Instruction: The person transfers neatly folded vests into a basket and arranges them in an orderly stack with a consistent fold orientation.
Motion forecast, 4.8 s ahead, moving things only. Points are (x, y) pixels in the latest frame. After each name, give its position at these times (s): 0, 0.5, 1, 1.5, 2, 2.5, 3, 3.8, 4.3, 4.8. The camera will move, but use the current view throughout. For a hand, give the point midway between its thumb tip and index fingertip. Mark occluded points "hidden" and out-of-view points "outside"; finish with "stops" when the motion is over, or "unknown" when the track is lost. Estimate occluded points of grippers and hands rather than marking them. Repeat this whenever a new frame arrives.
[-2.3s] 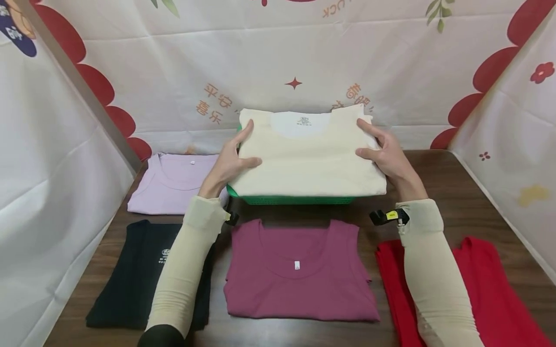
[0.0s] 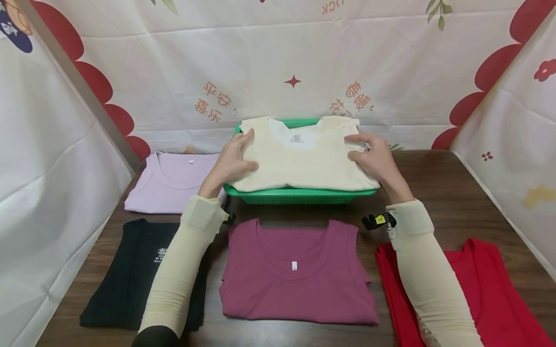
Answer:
left hand: (264, 146) (264, 149) (265, 148) (264, 155) (266, 170) (272, 157) (284, 164) (274, 161) (275, 164) (297, 168)
right hand: (357, 145) (355, 147) (353, 149) (353, 163) (357, 169) (337, 156) (327, 170) (329, 163) (332, 169) (365, 163)

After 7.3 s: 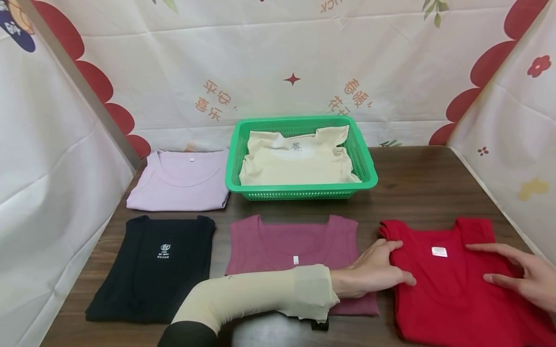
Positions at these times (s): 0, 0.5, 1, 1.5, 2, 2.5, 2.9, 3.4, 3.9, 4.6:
red folded vest: (456, 284) (459, 279) (465, 259) (434, 221) (383, 181) (336, 158) (312, 148) (306, 146) (304, 149) (304, 151)
left hand: (422, 261) (418, 258) (412, 235) (378, 201) (333, 168) (292, 147) (277, 139) stops
right hand: (483, 259) (489, 249) (499, 227) (469, 195) (418, 158) (371, 139) (348, 130) (340, 130) (338, 133) (337, 137)

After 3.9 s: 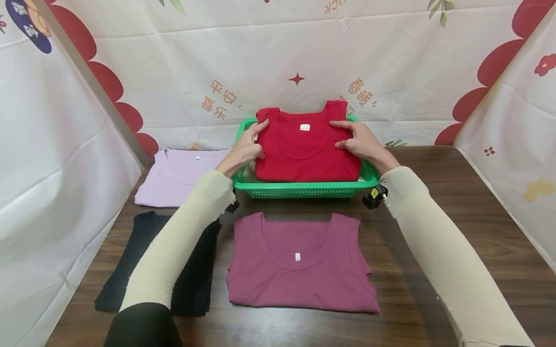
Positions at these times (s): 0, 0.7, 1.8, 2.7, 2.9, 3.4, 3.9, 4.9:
red folded vest: (307, 147) (307, 150) (305, 155) stops
left hand: (276, 135) (277, 137) (282, 146) (282, 153) (284, 155) (284, 158) (281, 170) (279, 128)
right hand: (341, 133) (340, 136) (338, 147) (338, 152) (339, 153) (339, 156) (343, 156) (346, 132)

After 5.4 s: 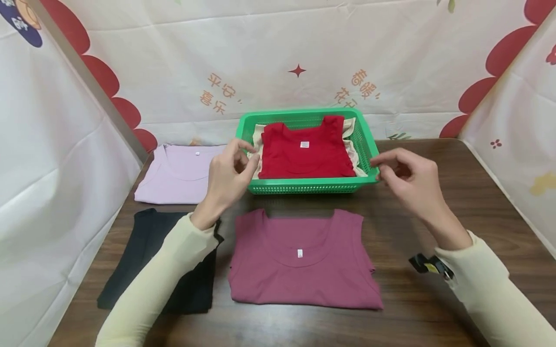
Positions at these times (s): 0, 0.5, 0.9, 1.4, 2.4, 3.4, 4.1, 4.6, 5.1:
mauve folded vest: (302, 262) (302, 262) (302, 262) (302, 262) (313, 246) stops
left hand: (265, 155) (261, 201) (254, 213) (264, 225) (271, 223) (273, 232) (280, 224) (286, 229) (284, 234)
right hand: (384, 165) (380, 220) (372, 231) (366, 242) (374, 225) (364, 241) (364, 242) (362, 241) (358, 237)

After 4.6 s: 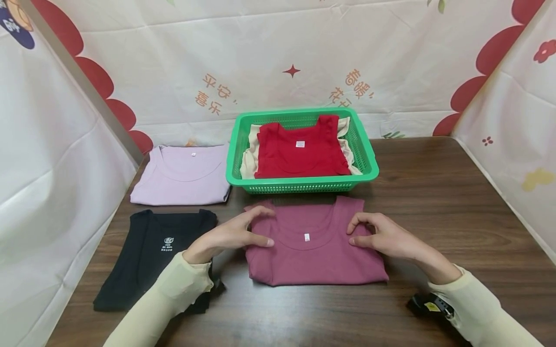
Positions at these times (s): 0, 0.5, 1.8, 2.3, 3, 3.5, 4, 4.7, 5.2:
mauve folded vest: (310, 246) (310, 246) (314, 244) (321, 245) (324, 231) (317, 206) (313, 173) (306, 151) (304, 147)
left hand: (283, 228) (280, 233) (273, 225) (273, 226) (271, 214) (269, 191) (270, 160) (268, 142) (268, 139)
right hand: (358, 238) (353, 234) (364, 230) (374, 230) (379, 215) (372, 191) (365, 159) (355, 138) (350, 134)

